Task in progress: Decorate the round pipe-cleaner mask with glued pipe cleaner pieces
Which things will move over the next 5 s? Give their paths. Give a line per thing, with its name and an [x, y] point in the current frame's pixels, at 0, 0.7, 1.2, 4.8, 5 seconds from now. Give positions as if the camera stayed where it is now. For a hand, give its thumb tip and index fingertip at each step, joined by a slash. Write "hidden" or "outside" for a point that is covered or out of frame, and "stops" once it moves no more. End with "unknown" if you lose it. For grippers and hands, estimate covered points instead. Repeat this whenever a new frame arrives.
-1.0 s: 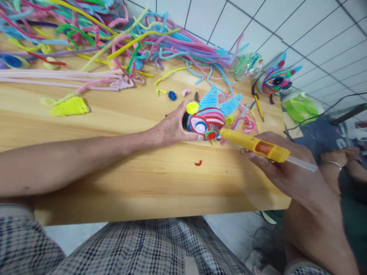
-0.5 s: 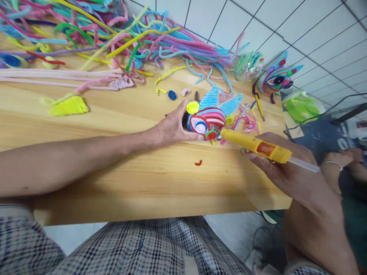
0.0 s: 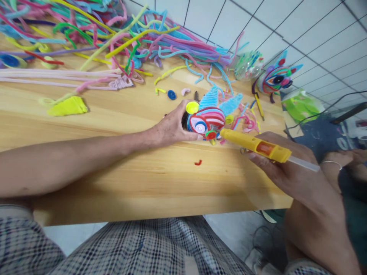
right hand: [250, 151]/[241, 146] [252, 151]/[240, 144] [251, 152]/[245, 150] [243, 152]/[245, 153] [242, 151]/[244, 151]

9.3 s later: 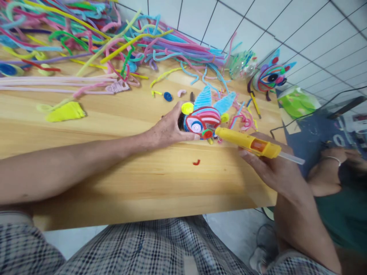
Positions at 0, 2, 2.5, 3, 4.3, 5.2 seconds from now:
yellow hot glue gun: [250, 143] [282, 135] stops
small curved red pipe cleaner piece: [196, 163] [196, 164] [216, 156] [210, 127] hidden hidden
left hand: [203, 141]/[196, 108] [199, 143]/[196, 100] [203, 138]/[197, 94] [202, 142]/[199, 97] [202, 133]/[198, 91] [204, 131]/[197, 93]
right hand: [239, 150]/[241, 153] [203, 163]/[197, 163] [214, 152]/[211, 154] [213, 126]/[208, 129] [217, 133]/[213, 130] [213, 134]/[204, 130]

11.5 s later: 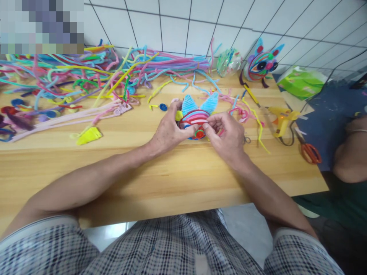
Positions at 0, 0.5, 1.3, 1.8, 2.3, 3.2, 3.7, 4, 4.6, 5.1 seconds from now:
left hand: [200, 128]/[188, 104] [199, 127]/[189, 106] [198, 126]/[189, 106] [195, 121]/[188, 104] [211, 143]/[200, 143] [179, 145]/[167, 152] [183, 152]/[170, 161] [186, 153]/[174, 163] [187, 151]/[179, 158] [185, 166]/[187, 169]
right hand: [205, 125]/[205, 124] [204, 127]/[205, 123] [205, 125]/[206, 122] [213, 120]/[215, 118] [220, 140]/[217, 141] [215, 147]/[210, 150] [193, 161]/[191, 166] [213, 144]/[218, 142] [194, 171]/[199, 168] [186, 163]/[193, 162]

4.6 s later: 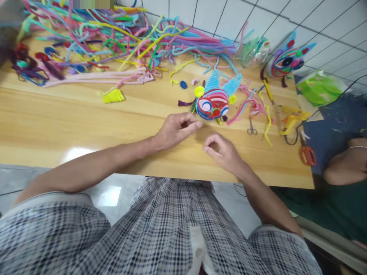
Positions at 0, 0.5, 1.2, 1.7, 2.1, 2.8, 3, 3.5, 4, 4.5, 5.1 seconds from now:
left hand: [202, 125]/[192, 131] [197, 139]/[198, 141] [196, 136]/[195, 140] [209, 140]/[196, 147] [208, 140]/[204, 146] [208, 140]/[195, 145] [215, 134]/[205, 142] [216, 141]/[207, 142] [199, 134]/[193, 137] [206, 149]/[214, 142] [203, 109]/[194, 80]
right hand: [203, 146]/[207, 146] [198, 136]/[203, 138] [196, 135]/[200, 137] [220, 133]/[219, 137] [209, 138]/[209, 140] [220, 126]/[219, 135] [211, 130]/[212, 137] [211, 135]/[210, 138] [200, 146]/[200, 145] [229, 150]/[223, 147] [236, 110]/[243, 101]

